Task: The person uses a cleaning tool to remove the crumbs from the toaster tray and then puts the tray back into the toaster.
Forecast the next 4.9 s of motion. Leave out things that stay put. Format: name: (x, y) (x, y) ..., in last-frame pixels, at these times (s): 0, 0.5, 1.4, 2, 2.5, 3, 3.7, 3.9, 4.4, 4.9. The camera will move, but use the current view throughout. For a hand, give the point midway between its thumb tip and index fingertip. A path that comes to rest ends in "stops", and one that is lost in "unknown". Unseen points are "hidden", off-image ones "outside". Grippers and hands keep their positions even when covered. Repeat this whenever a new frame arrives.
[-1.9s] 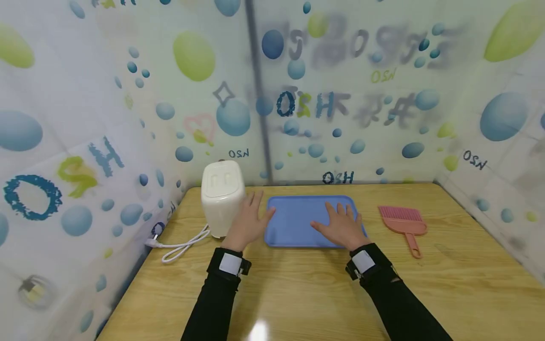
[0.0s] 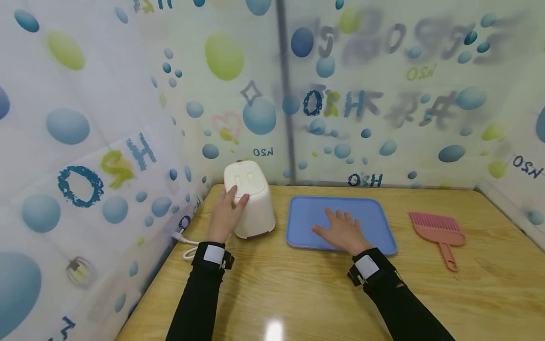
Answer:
left hand: (248, 190) (249, 192) (250, 192) (249, 193) (249, 193) (248, 192) (245, 202) (251, 227) (266, 251) (269, 257)
right hand: (326, 218) (305, 217) (276, 230) (275, 225) (274, 227) (274, 227) (281, 235) (281, 237) (282, 240) (286, 245)

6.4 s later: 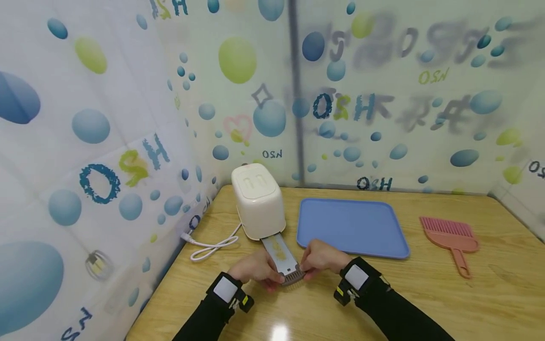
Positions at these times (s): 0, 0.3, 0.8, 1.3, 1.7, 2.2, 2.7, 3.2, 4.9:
metal crumb tray: (281, 256) (284, 258) (301, 253) (319, 228) (326, 213) (330, 209) (330, 207) (331, 208) (330, 213)
left hand: (289, 282) (292, 285) (304, 280) (315, 250) (318, 229) (320, 219) (319, 211) stops
right hand: (308, 270) (312, 274) (325, 272) (335, 251) (339, 233) (339, 227) (331, 225) (336, 225) (482, 248)

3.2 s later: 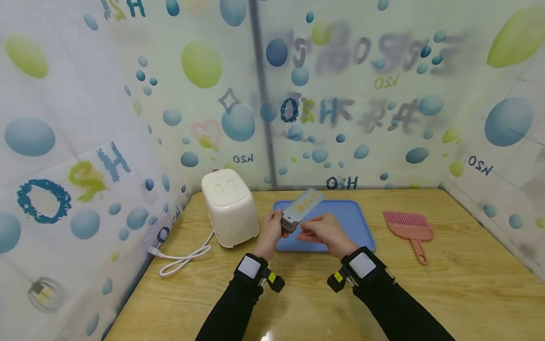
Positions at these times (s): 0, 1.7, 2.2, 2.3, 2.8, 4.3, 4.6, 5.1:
metal crumb tray: (302, 208) (301, 214) (301, 216) (302, 216) (301, 217) stops
pink hand brush: (410, 231) (410, 231) (407, 229) (407, 229) (408, 233) (397, 209) (379, 187) (352, 178)
right hand: (307, 225) (435, 236) (428, 247) (427, 248) (424, 250) (407, 219) (392, 201) (362, 175)

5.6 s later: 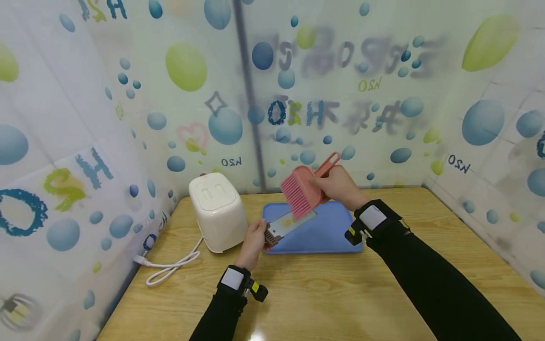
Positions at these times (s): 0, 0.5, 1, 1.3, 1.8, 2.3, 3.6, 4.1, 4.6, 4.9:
metal crumb tray: (289, 224) (275, 236) (273, 237) (276, 234) (280, 231) (284, 228) (287, 227) stops
pink hand brush: (306, 189) (290, 210) (290, 214) (294, 213) (303, 210) (310, 207) (329, 203) (337, 200) (320, 191) (305, 192)
right hand: (317, 181) (302, 201) (301, 204) (306, 204) (314, 201) (321, 198) (342, 194) (351, 191) (334, 182) (317, 182)

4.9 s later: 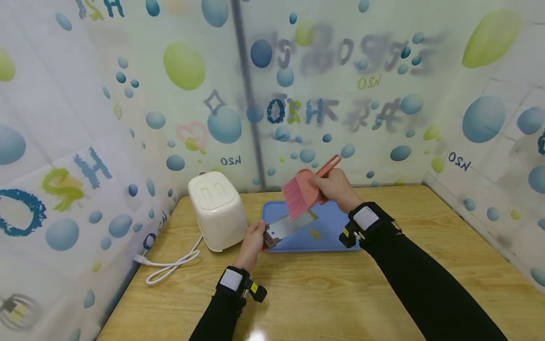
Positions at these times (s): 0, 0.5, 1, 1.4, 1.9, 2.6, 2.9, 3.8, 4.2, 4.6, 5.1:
metal crumb tray: (290, 225) (290, 227) (270, 238) (273, 236) (281, 231) (287, 227) stops
pink hand brush: (304, 190) (286, 204) (284, 212) (290, 211) (301, 209) (316, 204) (321, 202) (327, 205) (331, 201) (321, 192) (296, 198)
right hand: (317, 181) (299, 193) (296, 202) (301, 200) (313, 198) (327, 195) (333, 194) (340, 195) (344, 191) (332, 183) (307, 187)

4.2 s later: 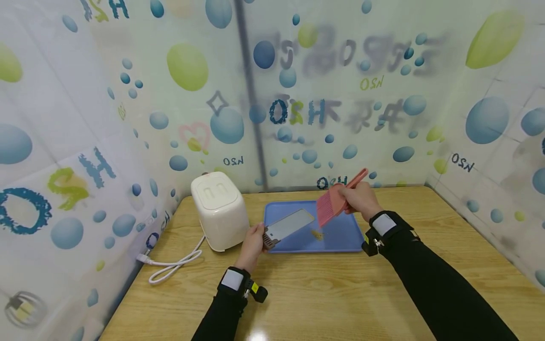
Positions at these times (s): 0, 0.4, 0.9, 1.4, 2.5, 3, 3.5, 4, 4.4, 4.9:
metal crumb tray: (290, 226) (290, 226) (291, 227) (272, 238) (274, 236) (279, 232) (284, 228) (287, 227) stops
pink hand brush: (334, 202) (323, 192) (298, 198) (283, 208) (288, 213) (298, 209) (306, 207) (313, 204) (317, 204) (322, 206)
right hand: (347, 191) (335, 183) (309, 188) (293, 198) (300, 201) (309, 197) (318, 195) (325, 194) (329, 193) (334, 194)

